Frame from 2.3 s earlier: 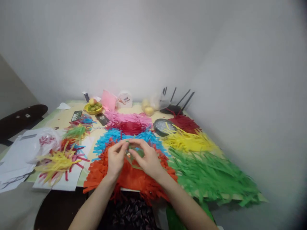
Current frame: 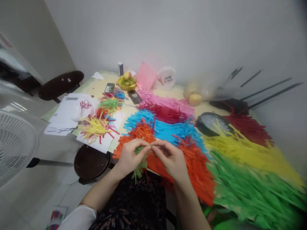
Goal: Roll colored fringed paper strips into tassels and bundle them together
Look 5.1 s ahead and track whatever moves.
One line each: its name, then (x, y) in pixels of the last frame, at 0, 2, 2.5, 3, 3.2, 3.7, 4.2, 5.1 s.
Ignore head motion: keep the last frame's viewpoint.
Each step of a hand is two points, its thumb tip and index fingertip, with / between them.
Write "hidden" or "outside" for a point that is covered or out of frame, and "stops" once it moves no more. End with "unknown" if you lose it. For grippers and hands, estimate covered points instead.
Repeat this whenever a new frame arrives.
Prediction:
green paper tassel: (140, 165) (99, 132) (90, 139) stops
green plastic bag: (218, 218) (218, 218) outside outside outside stops
thin white ribbon: hidden hidden hidden hidden outside (219, 166) outside (136, 215)
left hand: (150, 147)/(150, 149) (111, 135)/(112, 129) outside outside outside unknown
right hand: (152, 147)/(151, 147) outside (215, 227)/(217, 223) outside outside outside outside outside

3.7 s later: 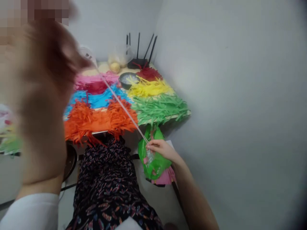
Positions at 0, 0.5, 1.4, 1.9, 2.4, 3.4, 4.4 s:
thin white ribbon: (122, 105) (115, 141) (65, 163) (59, 157) (56, 158) (60, 148) (50, 132)
right hand: (147, 146)/(147, 149) (146, 130)/(143, 131) (127, 146)/(128, 148) (83, 162)/(82, 160) (68, 162)/(70, 157) (60, 139)/(75, 142) unknown

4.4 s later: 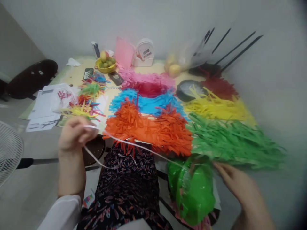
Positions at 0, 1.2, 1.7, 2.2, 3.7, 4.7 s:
thin white ribbon: (126, 142) (158, 133) (159, 124) (152, 123) (136, 128) (118, 132)
left hand: (96, 129)/(96, 136) (154, 125)/(149, 133) (158, 121)/(155, 125) (154, 117)/(150, 120) (138, 120)/(137, 123) (99, 124)/(102, 118)

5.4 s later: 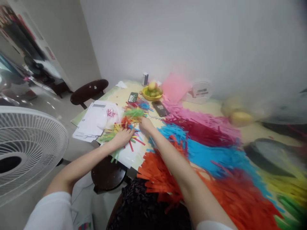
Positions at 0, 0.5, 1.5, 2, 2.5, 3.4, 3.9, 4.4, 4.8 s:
green paper tassel: (109, 137) (109, 137) (117, 139) (119, 135) (156, 155) (194, 186) (194, 196) (194, 198) (190, 195)
bunch of multicolored paper tassels: (125, 128) (125, 128) (126, 129) (127, 126) (181, 147) (220, 179) (227, 187) (232, 190) (228, 187)
thin white ribbon: (156, 152) (155, 148) (168, 165) (166, 161) (197, 203) (249, 207) (238, 210) (244, 221) outside
left hand: (130, 135)/(134, 130) (132, 135)/(134, 133) (133, 132)/(134, 131) (119, 118)/(122, 115) (187, 139)/(187, 131) (237, 167)/(214, 161) (235, 179)/(216, 175) (240, 185)/(224, 181) (219, 177)/(230, 180)
right hand: (136, 122)/(137, 119) (135, 123)/(136, 121) (137, 125)/(138, 122) (139, 121)/(139, 119) (199, 134)/(188, 133) (257, 176)/(237, 171) (237, 178)/(234, 161) (240, 180)/(236, 164) (246, 181)/(239, 170)

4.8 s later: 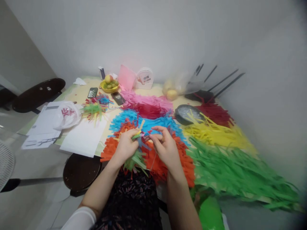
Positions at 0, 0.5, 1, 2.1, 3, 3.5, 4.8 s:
green paper tassel: (134, 160) (132, 162) (132, 156) (127, 153) (134, 154) (137, 159) (136, 155)
bunch of multicolored paper tassels: (142, 142) (145, 143) (140, 142) (135, 137) (141, 135) (145, 141) (143, 139)
thin white ribbon: (153, 163) (157, 145) (160, 129) (159, 155) (156, 160) (158, 160) (158, 165)
left hand: (141, 138)/(147, 138) (145, 141)/(147, 146) (139, 135)/(143, 136) (135, 130)/(135, 129) (145, 129)/(144, 124) (146, 136)/(148, 139) (146, 130)/(144, 125)
right hand: (150, 135)/(150, 130) (149, 137)/(148, 137) (201, 123)/(201, 124) (158, 120)/(158, 121) (154, 132)/(153, 132) (150, 130)/(152, 129) (156, 132)/(153, 130)

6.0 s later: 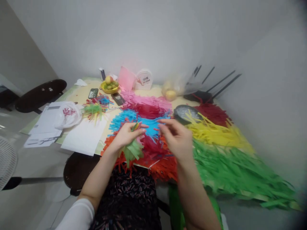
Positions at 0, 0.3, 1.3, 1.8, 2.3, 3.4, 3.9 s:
green paper tassel: (132, 150) (136, 156) (134, 153) (133, 152) (129, 145) (132, 145) (135, 147)
bunch of multicolored paper tassels: (147, 146) (147, 143) (150, 145) (150, 142) (142, 140) (144, 141) (145, 141)
thin white ribbon: (159, 159) (155, 152) (156, 150) (158, 144) (166, 133) (156, 158) (157, 158)
left hand: (146, 130)/(143, 133) (146, 130)/(143, 131) (146, 130)/(144, 129) (148, 131)/(146, 132) (142, 123)/(142, 125) (139, 120)/(139, 117) (145, 124)/(145, 122)
right hand: (164, 125)/(162, 123) (150, 124)/(148, 125) (145, 130)/(144, 123) (163, 117)/(164, 118) (207, 109)/(197, 111) (147, 124)/(148, 127) (146, 123)/(149, 121)

